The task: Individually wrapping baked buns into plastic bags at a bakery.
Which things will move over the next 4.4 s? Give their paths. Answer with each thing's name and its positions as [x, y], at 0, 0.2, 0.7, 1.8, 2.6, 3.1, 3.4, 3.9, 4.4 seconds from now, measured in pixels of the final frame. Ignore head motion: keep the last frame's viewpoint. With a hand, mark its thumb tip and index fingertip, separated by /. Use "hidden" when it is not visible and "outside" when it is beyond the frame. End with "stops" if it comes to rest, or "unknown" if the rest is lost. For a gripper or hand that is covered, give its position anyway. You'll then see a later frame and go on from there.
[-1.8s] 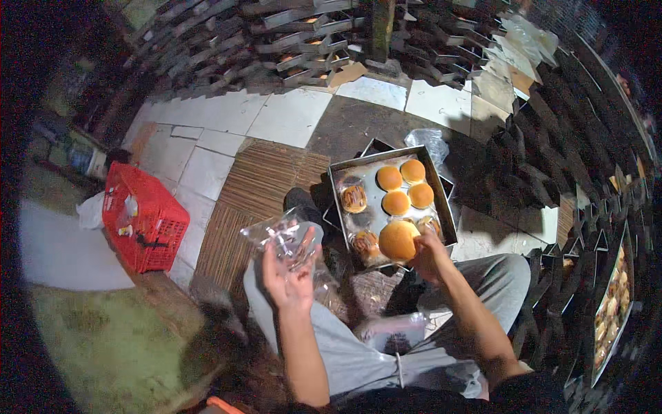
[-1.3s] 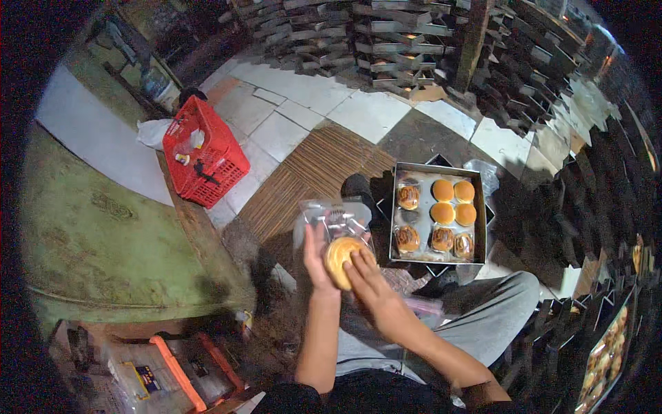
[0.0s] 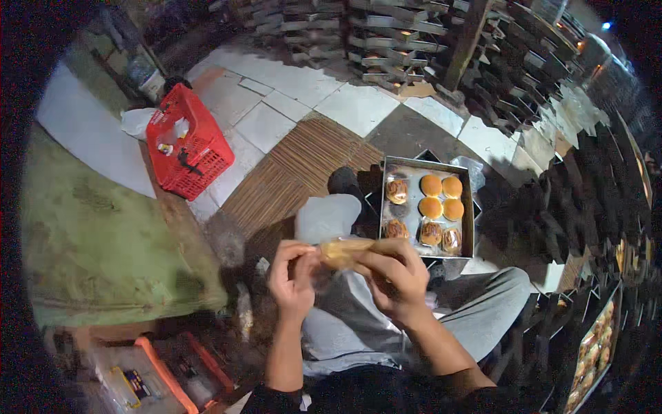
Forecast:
round golden bun: [344, 253] [353, 260] [325, 266] [403, 211] stops
round golden bun: [430, 208] [430, 208] [430, 208] [430, 208] [430, 208] [430, 208] [438, 206] [464, 221] [349, 249]
clear printed plastic bag: [344, 255] [358, 263] [324, 266] [403, 211] stops
clear printed plastic bag: hidden hidden hidden hidden [426, 245] [336, 174] [335, 164] [351, 181] [333, 213]
left hand: [314, 247]/[313, 242] [324, 246]/[314, 247] [303, 275]/[298, 276] [387, 331]/[386, 320] [418, 275]/[432, 244] [307, 172]/[319, 165] [307, 178]/[320, 171] [324, 170]/[332, 168] [306, 208]/[330, 198]
right hand: [359, 248]/[362, 243] [389, 234]/[393, 235] [352, 253]/[349, 266] [399, 331]/[403, 319] [400, 290]/[414, 244] [399, 234]/[409, 229] [429, 217]/[432, 206] [470, 220]/[470, 215] [366, 291]/[357, 264]

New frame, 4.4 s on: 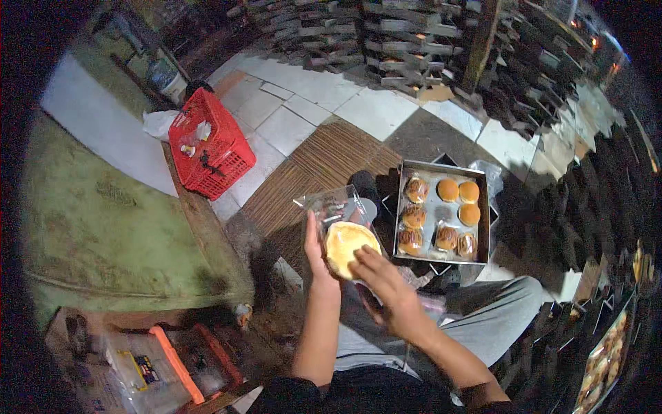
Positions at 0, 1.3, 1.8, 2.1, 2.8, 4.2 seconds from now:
round golden bun: [350, 249] [362, 259] [327, 262] [365, 261] [446, 211] [446, 211]
clear printed plastic bag: [336, 215] [366, 259] [327, 261] [364, 262] [446, 211] [446, 211]
left hand: [312, 211]/[335, 201] [333, 256]/[328, 257] [304, 265]/[300, 272] [365, 282]/[355, 261] [392, 332]/[389, 324] [314, 189]/[335, 185]
right hand: [367, 291]/[356, 264] [400, 252]/[401, 256] [360, 250]/[362, 264] [386, 247]/[376, 250] [409, 316]/[411, 305] [447, 194]/[455, 184]

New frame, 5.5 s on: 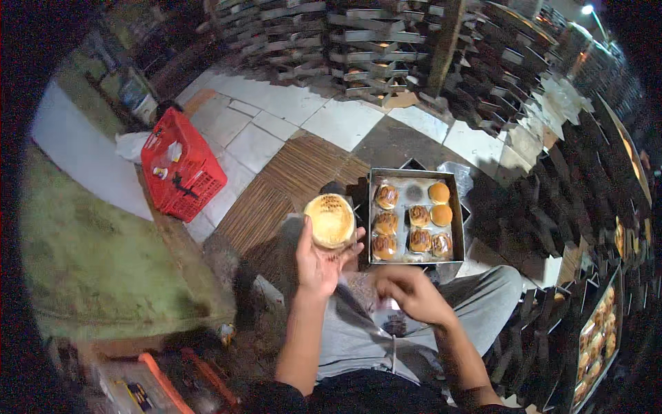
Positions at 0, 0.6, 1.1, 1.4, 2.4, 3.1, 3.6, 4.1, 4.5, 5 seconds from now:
round golden bun: [330, 220] [337, 274] [309, 263] [323, 276] [409, 189] stops
round golden bun: [441, 214] [441, 214] [441, 214] [441, 214] [441, 214] [441, 214] [428, 218] [442, 221] [340, 262] [354, 236]
clear printed plastic bag: [331, 223] [339, 274] [309, 263] [322, 279] [409, 189] stops
clear printed plastic bag: hidden hidden hidden hidden hidden [382, 225] [286, 207] [326, 209] [323, 228] [354, 235]
left hand: [306, 223]/[337, 214] [305, 269]/[301, 268] [289, 266]/[281, 274] [321, 293]/[316, 294] [384, 334]/[377, 320] [387, 242]/[386, 224] [286, 195]/[297, 194] [312, 194]/[330, 191] [298, 224]/[325, 216] [319, 230]/[349, 222]
right hand: [377, 303]/[373, 298] [361, 265]/[364, 261] [342, 247]/[344, 257] [348, 264]/[339, 265] [396, 339]/[397, 328] [372, 281]/[388, 234] [437, 212]/[446, 210] [455, 220]/[451, 222] [358, 285]/[354, 256] [351, 291]/[353, 284]

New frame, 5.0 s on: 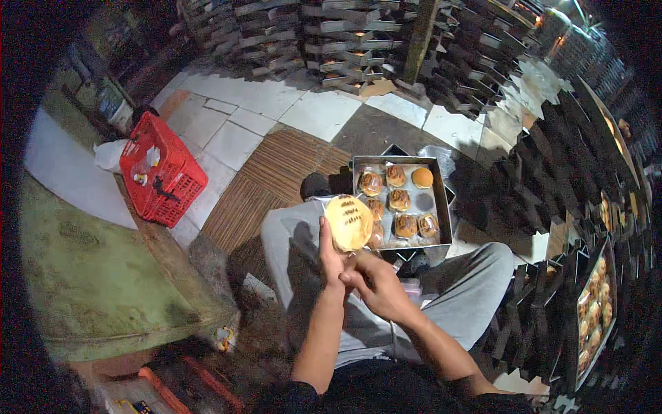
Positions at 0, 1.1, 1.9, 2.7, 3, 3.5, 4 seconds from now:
round golden bun: [349, 223] [334, 265] [378, 247] [428, 202] stops
round golden bun: [422, 177] [422, 177] [422, 177] [422, 177] [422, 177] [422, 177] [418, 202]
clear printed plastic bag: [349, 223] [334, 265] [378, 247] [428, 202] stops
clear printed plastic bag: hidden hidden hidden [371, 290] [364, 265] [254, 225] [290, 230]
left hand: [312, 219]/[342, 209] [290, 235]/[283, 240] [376, 295]/[372, 280] [381, 305]/[378, 294] [397, 254]/[417, 236] [272, 199]/[272, 193] [297, 197]/[307, 195]
right hand: [350, 278]/[352, 271] [351, 220]/[353, 220] [392, 235]/[389, 236] [417, 296]/[410, 278] [401, 283]/[405, 241] [374, 226]/[366, 213] [417, 205]/[423, 198]

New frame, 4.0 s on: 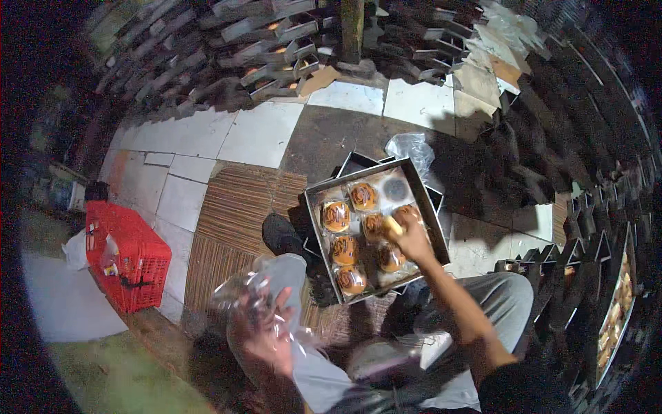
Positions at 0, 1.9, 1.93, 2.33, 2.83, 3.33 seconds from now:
round golden bun: [393, 226] [309, 363] [309, 360] [286, 357] [348, 266] [394, 185]
clear printed plastic bag: [257, 305] [314, 344] [315, 341] [288, 349] [347, 266] [394, 185]
left hand: [237, 307]/[251, 289] [264, 397]/[259, 400] [262, 398]/[256, 401] [262, 396]/[267, 397] [332, 334]/[314, 314] [330, 333]/[321, 321]
right hand: [393, 230]/[398, 218] [321, 365]/[321, 359] [315, 362]/[317, 356] [301, 354]/[310, 366] [360, 255]/[354, 252] [436, 248]/[435, 249]

